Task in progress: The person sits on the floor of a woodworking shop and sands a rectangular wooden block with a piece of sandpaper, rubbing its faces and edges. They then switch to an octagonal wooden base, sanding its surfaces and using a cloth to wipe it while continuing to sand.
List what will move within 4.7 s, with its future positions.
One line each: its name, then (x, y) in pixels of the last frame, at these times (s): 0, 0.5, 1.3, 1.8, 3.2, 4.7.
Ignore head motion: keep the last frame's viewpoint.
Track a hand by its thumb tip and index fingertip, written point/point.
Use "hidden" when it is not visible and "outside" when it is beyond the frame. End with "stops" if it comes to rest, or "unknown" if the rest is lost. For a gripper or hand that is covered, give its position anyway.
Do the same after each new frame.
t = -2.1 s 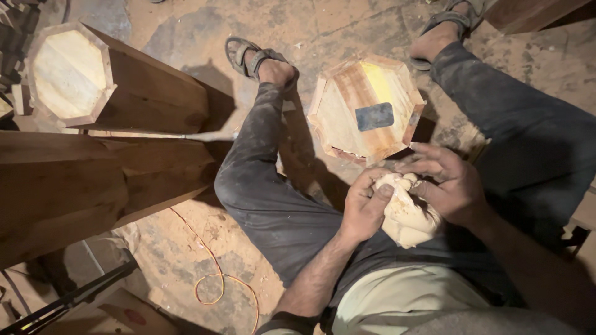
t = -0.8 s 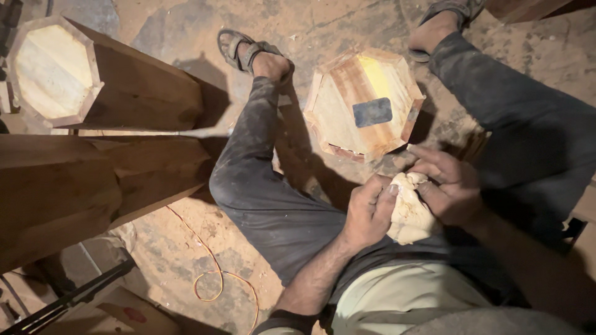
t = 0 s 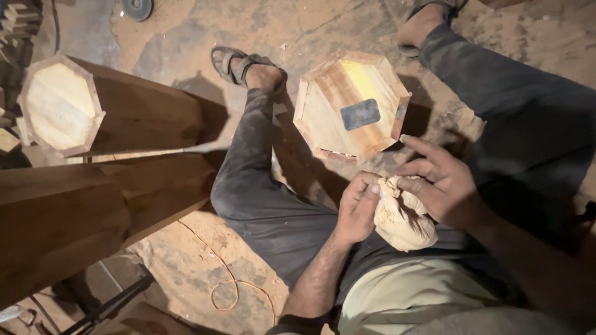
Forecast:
cream-colored bag of wood putty: (403, 216) (404, 208) (403, 197) (405, 202) (339, 145) (359, 130)
flat rectangular metal scraper: (360, 114) (360, 114) (360, 114) (360, 114) (364, 112) (394, 104)
left hand: (376, 186)/(384, 185) (407, 220)/(379, 183) (398, 202)/(385, 179) (401, 202)/(396, 185) (339, 151)/(333, 138) (358, 139)/(353, 124)
right hand: (405, 184)/(404, 141) (404, 184)/(399, 152) (414, 203)/(412, 147) (414, 192)/(415, 139) (377, 122)/(367, 96) (423, 108)/(419, 94)

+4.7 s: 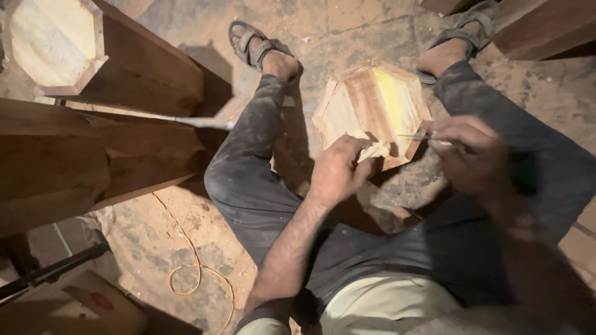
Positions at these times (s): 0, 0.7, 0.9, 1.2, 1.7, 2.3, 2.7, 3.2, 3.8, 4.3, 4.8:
cream-colored bag of wood putty: (372, 152) (373, 151) (372, 150) (367, 157) (373, 154) (362, 158) (341, 161) (338, 128) (339, 124) (339, 125) (347, 122)
flat rectangular metal scraper: (416, 137) (413, 148) (421, 152) (381, 182) (385, 177) (412, 152) (416, 146) (412, 130) (390, 125) (394, 132) (394, 127)
left hand: (369, 161)/(368, 144) (370, 157)/(369, 140) (366, 155)/(366, 141) (362, 163)/(358, 150) (365, 171)/(377, 151) (356, 161)/(362, 141) (336, 142)/(335, 129) (319, 117)/(314, 93) (335, 149)/(315, 104) (330, 143)/(321, 109) (332, 134)/(328, 113)
right hand: (439, 147)/(441, 133) (429, 163)/(418, 156) (432, 157)/(429, 151) (390, 180)/(385, 173) (395, 174)/(384, 168) (415, 152)/(415, 145) (418, 151)/(420, 145) (413, 136)/(420, 119) (387, 130)/(390, 111) (407, 145)/(408, 127) (387, 141)/(397, 111)

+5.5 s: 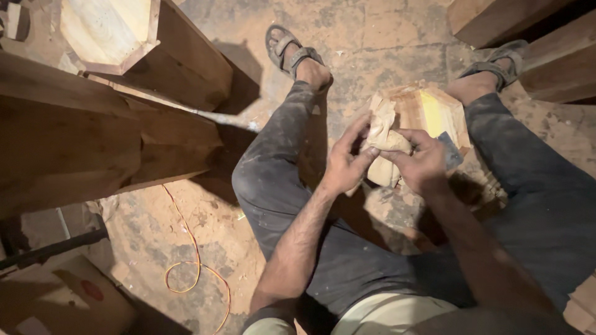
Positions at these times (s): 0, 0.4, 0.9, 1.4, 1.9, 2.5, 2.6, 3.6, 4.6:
cream-colored bag of wood putty: (385, 142) (382, 142) (383, 143) (385, 145) (385, 156) (381, 142) (384, 143) (375, 142) (382, 144)
left hand: (375, 150)/(369, 117) (379, 145)/(375, 140) (378, 147)/(373, 150) (379, 148)/(371, 150) (369, 146)/(363, 147) (369, 130)/(366, 125) (373, 133)/(370, 129) (371, 134)/(359, 146) (385, 155)/(372, 127)
right hand: (384, 152)/(392, 132) (381, 158)/(393, 133) (386, 152)/(391, 140) (388, 153)/(393, 142) (453, 142)/(459, 129) (442, 160)/(461, 140) (431, 161)/(452, 137) (375, 149)/(407, 119) (444, 167)/(461, 156)

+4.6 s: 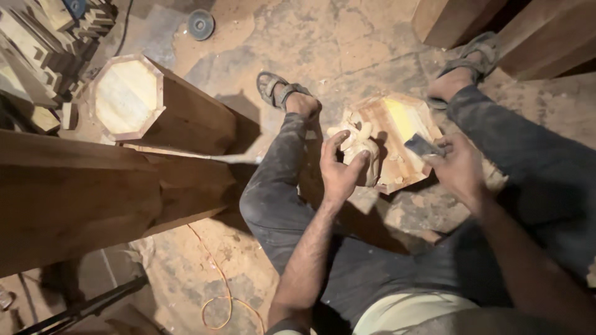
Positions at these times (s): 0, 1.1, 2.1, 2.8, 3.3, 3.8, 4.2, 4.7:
cream-colored bag of wood putty: (359, 147) (364, 132) (365, 133) (363, 145) (358, 144) (357, 155) (497, 177) outside
flat rectangular metal scraper: (424, 147) (395, 110) (412, 131) (413, 162) (438, 160) (456, 179) (501, 207) outside
left hand: (363, 156)/(346, 134) (382, 148)/(368, 130) (375, 145)/(365, 128) (365, 152)/(339, 135) (372, 164)/(339, 140) (368, 174)/(349, 156) (508, 223)/(510, 176) (436, 205)/(438, 208)
right hand: (425, 157)/(439, 143) (413, 108)/(398, 106) (430, 129)/(409, 130) (430, 160)/(410, 157) (434, 162)/(427, 156) (461, 182)/(451, 168) (499, 223)/(502, 209) outside

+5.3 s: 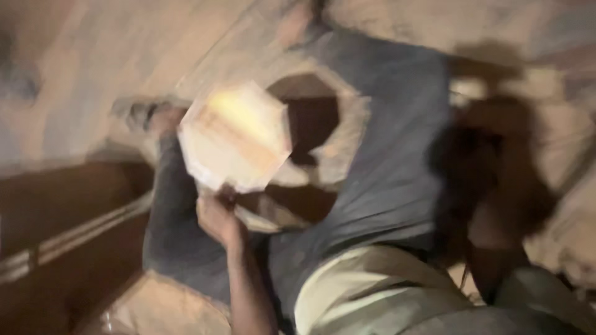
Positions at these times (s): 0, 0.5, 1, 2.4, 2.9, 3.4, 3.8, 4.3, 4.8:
flat rectangular metal scraper: hidden hidden (276, 164) (267, 172) (306, 89) (250, 59) (253, 58) (296, 83) (253, 132)
octagonal wooden base with yellow-striped top: (236, 137) (236, 137) (236, 137) (247, 117) (245, 123) (244, 122) (238, 122) (261, 129) (266, 132)
left hand: (223, 191)/(230, 195) (210, 190)/(216, 187) (186, 167)/(207, 167) (197, 149)/(198, 144) (199, 165)/(204, 160) (215, 164)/(211, 148) (207, 157)/(205, 141) (203, 142)/(211, 128) (231, 187)/(237, 176)
right hand: (476, 124)/(477, 115) (480, 111)/(478, 102) (288, 166)/(276, 161) (283, 172)/(265, 171) (302, 93)/(295, 89) (238, 42)/(227, 44) (241, 38)/(223, 40) (295, 73)/(278, 67) (258, 132)/(244, 131)

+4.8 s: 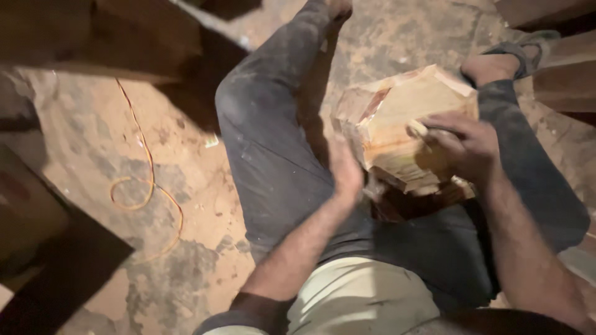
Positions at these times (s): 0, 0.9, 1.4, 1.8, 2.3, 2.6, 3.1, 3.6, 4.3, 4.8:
flat rectangular metal scraper: (434, 128) (394, 105) (397, 100) (390, 108) (384, 116) (380, 125) (423, 111) (397, 97) (403, 101) (410, 117)
left hand: (341, 132)/(337, 125) (411, 155)/(354, 127) (411, 154)/(353, 126) (410, 154)/(353, 126) (404, 150)/(353, 119) (404, 151)/(379, 133) (412, 154)/(353, 123) (407, 152)/(353, 123) (415, 154)/(355, 124) (412, 155)/(352, 124)
right hand: (435, 132)/(430, 120) (407, 123)/(397, 96) (415, 111)/(392, 97) (408, 112)/(386, 98) (400, 127)/(377, 113) (393, 131)/(374, 120) (423, 113)/(411, 102) (397, 126)/(388, 105) (425, 105)/(392, 99) (418, 123)/(397, 112)

